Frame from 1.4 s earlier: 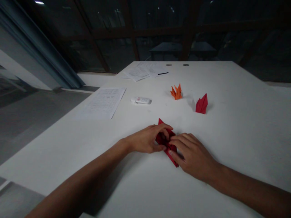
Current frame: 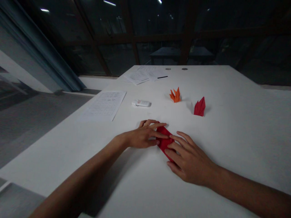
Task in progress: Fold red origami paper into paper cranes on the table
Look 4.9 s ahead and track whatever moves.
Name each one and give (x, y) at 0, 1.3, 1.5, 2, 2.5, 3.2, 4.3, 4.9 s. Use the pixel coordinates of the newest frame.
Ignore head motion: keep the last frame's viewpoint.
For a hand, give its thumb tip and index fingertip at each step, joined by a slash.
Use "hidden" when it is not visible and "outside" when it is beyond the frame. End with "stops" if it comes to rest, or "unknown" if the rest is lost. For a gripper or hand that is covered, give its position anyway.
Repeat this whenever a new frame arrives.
red origami paper: (166, 143) (167, 140) (170, 140) (169, 140) (170, 138) (167, 137) (164, 137) (164, 136)
left hand: (157, 143)/(170, 138) (164, 137)/(165, 140) (166, 138)/(162, 142) (167, 152)/(163, 139) (163, 141)/(168, 137) (162, 126)/(159, 128) (159, 121)/(156, 127) (159, 120)/(163, 113)
right hand: (168, 163)/(165, 152) (177, 144)/(172, 133) (180, 141)/(172, 129) (178, 135)/(175, 128) (180, 131)/(177, 126) (178, 142)/(175, 126) (178, 142)/(171, 135) (170, 147)/(166, 137)

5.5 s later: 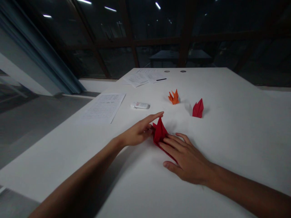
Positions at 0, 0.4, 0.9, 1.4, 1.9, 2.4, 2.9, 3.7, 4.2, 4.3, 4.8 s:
red origami paper: (161, 134) (161, 138) (161, 138) (160, 140) (161, 139) (161, 139) (169, 141) (164, 144) (167, 144) stops
left hand: (152, 134)/(164, 117) (152, 135)/(160, 138) (149, 139)/(158, 145) (160, 133)/(163, 124) (158, 127)/(160, 119) (158, 122)/(158, 116) (165, 141)/(166, 135) (166, 157)/(164, 145) (165, 146)/(165, 144) (165, 146)/(165, 144) (167, 149)/(169, 143)
right hand: (164, 163)/(158, 145) (165, 156)/(165, 155) (165, 157)/(165, 155) (166, 155)/(164, 154) (164, 159)/(158, 149) (164, 161)/(161, 153) (174, 139)/(172, 134) (169, 152)/(168, 149) (174, 144)/(169, 144) (173, 144)/(169, 145) (173, 143)/(171, 139)

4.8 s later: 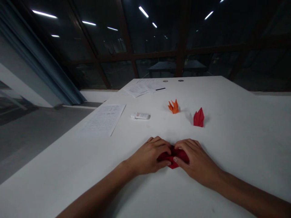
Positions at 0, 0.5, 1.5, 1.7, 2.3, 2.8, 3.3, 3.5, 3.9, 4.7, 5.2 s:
red origami paper: (172, 157) (172, 154) (167, 152) (169, 153) (170, 161) stops
left hand: (171, 164)/(172, 157) (169, 164)/(171, 143) (165, 154)/(170, 138) (162, 153)/(171, 141) (166, 168)/(166, 159) (167, 165)/(168, 160) (167, 164)/(170, 152) (169, 177)/(168, 161) (169, 163)/(167, 163) (170, 169)/(168, 162) (169, 167)/(169, 163)
right hand: (177, 157)/(174, 152) (181, 161)/(178, 158) (177, 164)/(169, 163) (178, 166)/(170, 163) (174, 180)/(176, 178) (177, 156)/(177, 158) (179, 156)/(173, 158) (175, 172)/(172, 161) (175, 160)/(171, 162) (172, 166)/(171, 161) (174, 162)/(172, 161)

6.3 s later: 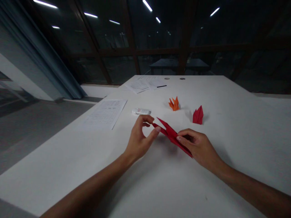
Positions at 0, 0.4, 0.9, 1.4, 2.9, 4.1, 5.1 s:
red origami paper: (172, 136) (174, 136) (174, 137) (174, 141) (174, 145) (172, 143) (176, 151)
left hand: (159, 128)/(155, 123) (177, 145)/(169, 145) (168, 138)/(165, 138) (174, 142)/(170, 143) (170, 147)/(172, 137) (171, 141)/(171, 137) (173, 147)/(177, 140)
right hand: (176, 137)/(175, 138) (177, 136)/(176, 134) (177, 140)/(179, 139) (176, 144)/(177, 143) (176, 138)/(178, 144) (176, 143)/(174, 142) (179, 135)/(181, 131)

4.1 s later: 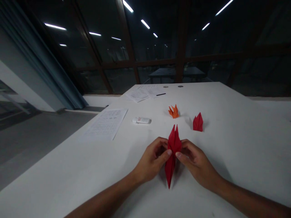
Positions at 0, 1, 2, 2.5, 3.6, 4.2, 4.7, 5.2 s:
red origami paper: (173, 153) (178, 161) (175, 143) (174, 143) (174, 142) (179, 149) (171, 142) (178, 143)
left hand: (172, 151)/(172, 146) (175, 157)/(178, 149) (172, 164)/(179, 157) (173, 152)/(166, 138) (172, 151)/(168, 141) (176, 158)/(173, 142) (168, 152)/(165, 139) (175, 161)/(175, 146)
right hand: (177, 153)/(175, 151) (180, 144)/(182, 140) (181, 151)/(177, 148) (182, 149)/(178, 141) (186, 139)/(185, 130) (186, 143)/(183, 139) (179, 147)/(178, 145) (175, 153)/(174, 147)

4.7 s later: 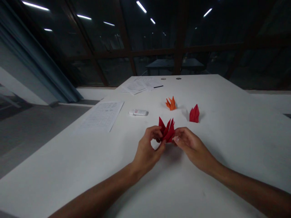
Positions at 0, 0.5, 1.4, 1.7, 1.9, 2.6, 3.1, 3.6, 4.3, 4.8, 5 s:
red origami paper: (167, 132) (173, 133) (171, 134) (172, 134) (173, 134) (170, 139) (173, 145) (173, 146) (173, 145) (173, 143) (172, 143)
left hand: (164, 141)/(161, 129) (170, 150)/(170, 136) (168, 145)/(167, 140) (169, 144)/(168, 141) (169, 144)/(169, 141) (169, 141)/(168, 134) (171, 147)/(171, 142) (172, 148)/(171, 144) (171, 147)/(170, 144) (170, 145)/(168, 141) (169, 144)/(169, 141)
right hand: (175, 137)/(174, 135) (171, 142)/(170, 137) (171, 144)/(168, 139) (174, 142)/(168, 139) (171, 146)/(169, 140) (175, 139)/(171, 138) (183, 135)/(180, 135) (183, 136)/(180, 136) (183, 136)/(180, 137) (183, 133)/(185, 134) (187, 129)/(186, 127)

